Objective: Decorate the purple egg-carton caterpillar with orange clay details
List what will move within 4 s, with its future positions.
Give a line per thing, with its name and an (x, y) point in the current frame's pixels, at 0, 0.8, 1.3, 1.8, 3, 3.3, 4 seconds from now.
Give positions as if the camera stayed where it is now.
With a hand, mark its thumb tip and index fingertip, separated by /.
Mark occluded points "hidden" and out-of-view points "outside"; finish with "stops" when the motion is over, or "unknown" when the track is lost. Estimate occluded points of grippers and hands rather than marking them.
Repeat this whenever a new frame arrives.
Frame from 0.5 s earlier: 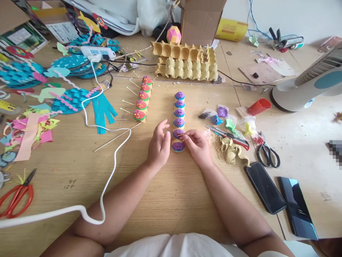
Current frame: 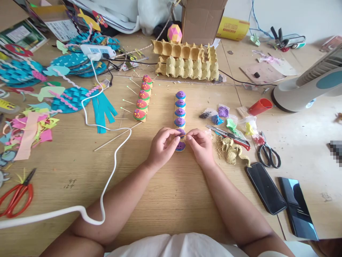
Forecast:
left hand: (179, 137)/(180, 134) (176, 133)/(175, 138) (173, 130)/(174, 133) (176, 132)/(175, 135) (172, 132)/(177, 137) (176, 137)/(173, 147) (176, 139)/(169, 148)
right hand: (186, 135)/(187, 137) (180, 140)/(180, 140) (180, 141)/(181, 134) (184, 137)/(183, 137) (184, 137)/(185, 140) (184, 139)/(185, 142) (184, 139)/(184, 143)

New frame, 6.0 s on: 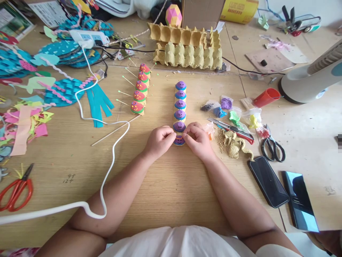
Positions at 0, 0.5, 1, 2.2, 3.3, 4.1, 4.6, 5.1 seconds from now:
left hand: (175, 134)/(166, 142) (177, 132)/(172, 139) (178, 131)/(177, 134) (178, 132)/(180, 133) (177, 133)/(178, 134) stops

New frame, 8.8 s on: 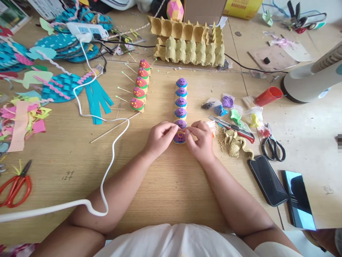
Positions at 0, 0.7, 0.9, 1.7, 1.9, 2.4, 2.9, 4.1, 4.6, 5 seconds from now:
left hand: (178, 126)/(180, 131) (178, 128)/(181, 130) (178, 128)/(180, 129) (178, 128)/(181, 130) (178, 131)/(181, 129) (178, 131)/(181, 129) (178, 130)/(181, 129) (174, 124)/(174, 125) (174, 124)/(174, 125) (178, 130)/(177, 128)
right hand: (186, 130)/(181, 133) (186, 137)/(182, 136) (186, 138)/(182, 136) (185, 137)/(182, 137) (185, 137)/(182, 137) (185, 137)/(182, 137) (187, 136)/(183, 136) (191, 133)/(178, 131) stops

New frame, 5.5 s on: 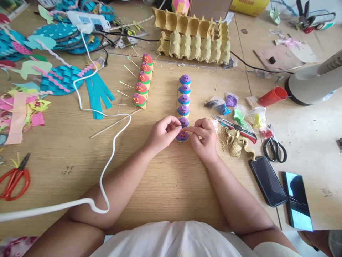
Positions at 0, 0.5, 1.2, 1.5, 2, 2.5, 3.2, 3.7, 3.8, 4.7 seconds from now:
small clear bag of orange clay: (215, 127) (215, 127) (215, 127) (215, 127) (216, 128) (203, 136) (196, 136) (191, 130) (192, 131) (200, 133)
left hand: (181, 128)/(180, 127) (179, 125)/(180, 125) (178, 122)/(179, 122) (177, 120)/(177, 120) (177, 121)/(178, 121) (183, 128)/(186, 125) (187, 131)/(190, 131) (186, 130)/(187, 125) (186, 131)/(189, 127) (189, 133)/(192, 133)
right hand: (193, 131)/(181, 130) (190, 133)/(181, 125) (197, 123)/(191, 125) (205, 121)/(211, 109) (206, 124)/(215, 115) (190, 134)/(198, 115) (189, 141)/(194, 123) (199, 133)/(194, 124) (200, 133)/(196, 127) (212, 126)/(208, 134)

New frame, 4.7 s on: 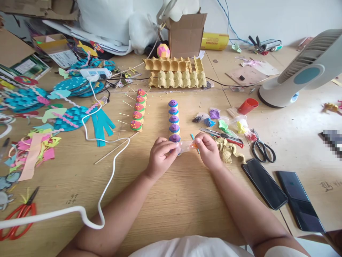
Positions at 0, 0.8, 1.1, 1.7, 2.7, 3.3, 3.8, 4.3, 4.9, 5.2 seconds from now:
left hand: (179, 147)/(182, 146) (177, 146)/(179, 142) (177, 147)/(180, 142) (178, 148)/(182, 145) (177, 147)/(180, 142) (174, 146)/(176, 139) (177, 147)/(181, 142) stops
right hand: (196, 138)/(196, 146) (190, 144)/(194, 147) (192, 144)/(191, 142) (194, 140)/(194, 147) (192, 142)/(193, 147) (192, 145)/(191, 136) (191, 142)/(192, 145) (189, 145)/(191, 148) (191, 144)/(192, 144) (187, 151)/(188, 147)

